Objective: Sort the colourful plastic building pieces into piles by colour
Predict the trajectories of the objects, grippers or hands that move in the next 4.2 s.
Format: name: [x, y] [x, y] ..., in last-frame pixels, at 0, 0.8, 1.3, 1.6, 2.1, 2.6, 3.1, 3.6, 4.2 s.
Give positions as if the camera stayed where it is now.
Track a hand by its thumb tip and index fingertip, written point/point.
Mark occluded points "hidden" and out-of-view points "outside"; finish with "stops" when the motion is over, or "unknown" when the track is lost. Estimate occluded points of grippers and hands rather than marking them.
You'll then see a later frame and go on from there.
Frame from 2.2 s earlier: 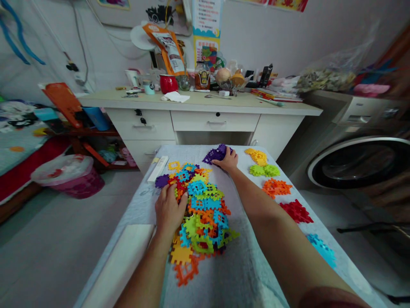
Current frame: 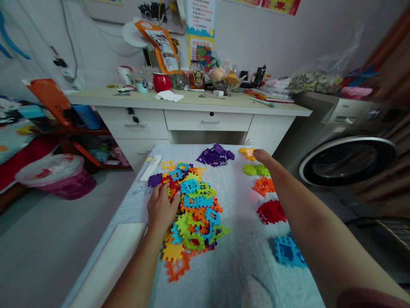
yellow plastic frame piece: [198, 171] [198, 171] [199, 172] [211, 165] [252, 153] [249, 155] [252, 155] [252, 155] hidden
lime green plastic piece: [209, 192] [209, 192] [209, 192] [209, 192] [209, 192] [209, 192] [209, 192] [209, 189] [244, 173]

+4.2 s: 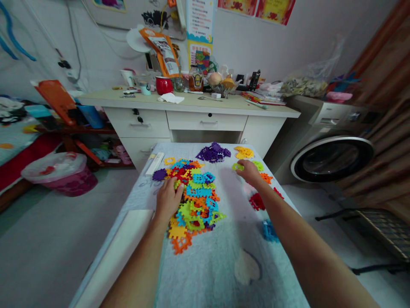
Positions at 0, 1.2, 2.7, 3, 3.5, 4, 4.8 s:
lime green plastic frame piece: hidden [217, 200] hidden [254, 165] [251, 163] [251, 165] [257, 166]
left hand: [182, 184]/[179, 179] [189, 190]/[179, 181] [186, 197]/[178, 185] stops
right hand: [237, 171]/[237, 164] [218, 193]/[213, 189] unknown

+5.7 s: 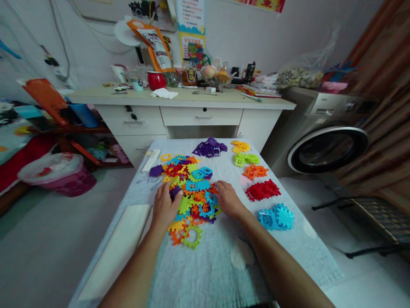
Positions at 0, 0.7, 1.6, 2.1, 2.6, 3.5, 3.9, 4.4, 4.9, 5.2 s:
small orange plastic piece: [214, 190] [213, 190] [251, 171] [256, 171] [256, 171] hidden hidden hidden hidden hidden
blue square frame piece: [211, 198] [211, 198] [211, 198] [211, 198] [211, 200] [211, 199] [211, 198] [235, 198] [266, 220] [262, 220]
right hand: [217, 194]/[213, 185] [213, 192]/[210, 184] [253, 171]/[250, 172] [230, 187]/[227, 185] [213, 206]/[208, 196] [214, 207]/[209, 197] [211, 212]/[209, 197] [236, 208]/[232, 193] [271, 231]/[262, 210] [270, 227]/[260, 210]

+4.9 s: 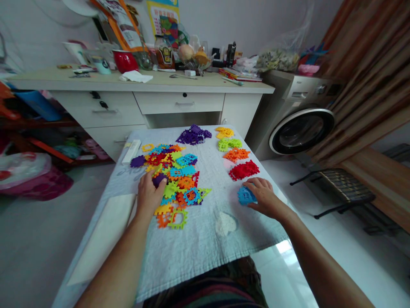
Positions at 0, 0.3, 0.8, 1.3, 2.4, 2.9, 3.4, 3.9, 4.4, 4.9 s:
blue plastic ring piece: [192, 197] [192, 197] [192, 197] [190, 198] [259, 186] [258, 188] [258, 188] hidden hidden hidden
lime green triangle piece: [204, 193] [204, 193] [204, 193] [204, 193] [204, 193] [204, 193] [203, 194] [202, 183] [206, 181] [207, 181]
right hand: [249, 202]/[242, 186] [249, 200]/[241, 187] [238, 202]/[232, 184] [192, 203]/[185, 196] [260, 183]/[257, 179] [231, 185]/[229, 182] [204, 200]/[200, 188] [204, 187]/[200, 186] [211, 186]/[205, 177] [211, 185]/[207, 179]

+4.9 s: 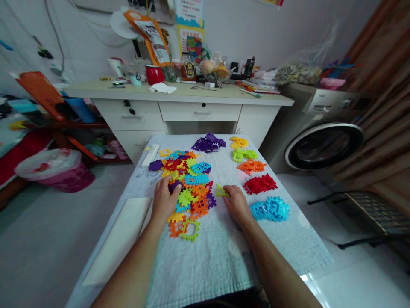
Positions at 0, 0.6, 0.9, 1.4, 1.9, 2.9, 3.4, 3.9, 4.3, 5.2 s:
lime green triangle piece: [221, 192] [247, 153] [250, 153] [249, 153] [248, 154] hidden hidden hidden hidden hidden
solid blue square piece: [202, 179] [202, 179] [202, 179] [202, 179] [203, 179] [204, 183] [211, 178] [214, 176] [216, 176] [241, 188]
left hand: [178, 185]/[173, 176] [179, 185]/[174, 176] [178, 185]/[173, 176] [176, 184]/[172, 176] [174, 183]/[172, 176] [182, 187]/[182, 177] [182, 185]/[180, 179] stops
right hand: [225, 196]/[222, 190] [252, 154]/[249, 153] [256, 152]/[253, 151] [247, 152]/[244, 152] [206, 188]/[204, 176] [208, 188]/[204, 179] [213, 183]/[212, 175] [216, 181]/[216, 174] [220, 181]/[218, 174] [246, 195]/[238, 182]

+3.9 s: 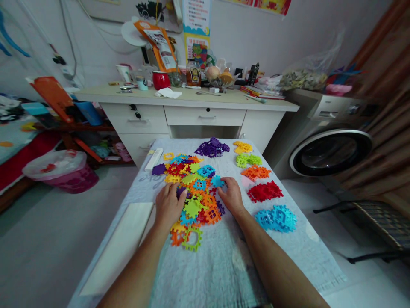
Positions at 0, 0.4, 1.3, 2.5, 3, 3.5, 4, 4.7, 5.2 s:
solid blue square piece: [218, 181] [220, 182] [246, 195] [271, 217] hidden hidden hidden hidden hidden
blue square window piece: [207, 171] [207, 171] [207, 171] [207, 171] [209, 171] [248, 187] [289, 217] [283, 216] [283, 216]
right hand: [220, 187]/[219, 180] [224, 187]/[222, 179] [251, 203]/[242, 189] [220, 188]/[214, 182] [214, 175]/[210, 172] [250, 198]/[246, 194] [286, 223]/[284, 207] [226, 211]/[220, 199] [214, 206]/[210, 193]

